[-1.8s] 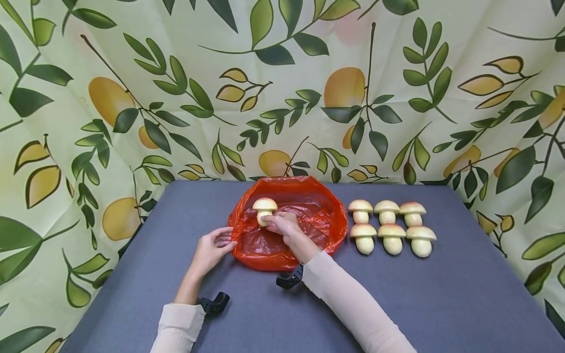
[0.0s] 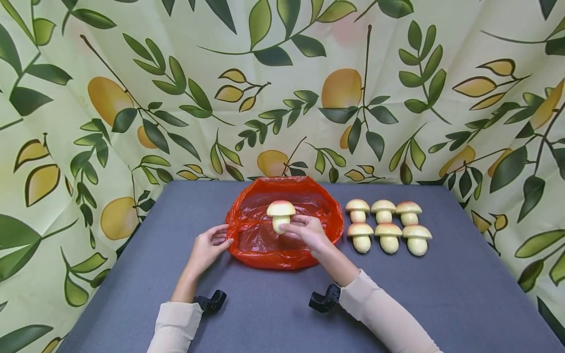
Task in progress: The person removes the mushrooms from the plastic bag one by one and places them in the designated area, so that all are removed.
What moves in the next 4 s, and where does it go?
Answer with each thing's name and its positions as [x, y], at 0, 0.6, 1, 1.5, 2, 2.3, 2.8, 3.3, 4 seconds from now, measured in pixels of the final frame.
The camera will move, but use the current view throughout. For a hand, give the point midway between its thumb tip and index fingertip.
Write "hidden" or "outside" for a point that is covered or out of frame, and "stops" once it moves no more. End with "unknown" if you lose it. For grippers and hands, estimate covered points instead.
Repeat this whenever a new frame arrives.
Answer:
cream toy mushroom with reddish cap: [281, 215] [286, 227] [294, 234] [310, 234] [322, 233] [330, 236] [342, 240] [350, 244] [358, 254]
right hand: [286, 222] [291, 236] [299, 243] [316, 243] [328, 243] [336, 245] [348, 251] [356, 256] [364, 265]

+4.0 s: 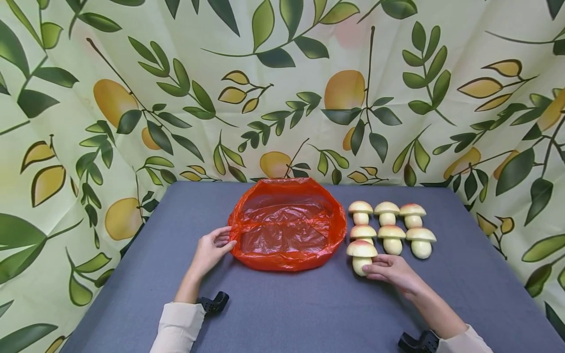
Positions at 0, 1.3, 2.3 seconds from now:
cream toy mushroom with reddish cap: [361, 256] [371, 268] [372, 268]
right hand: [366, 268] [378, 282] [379, 280]

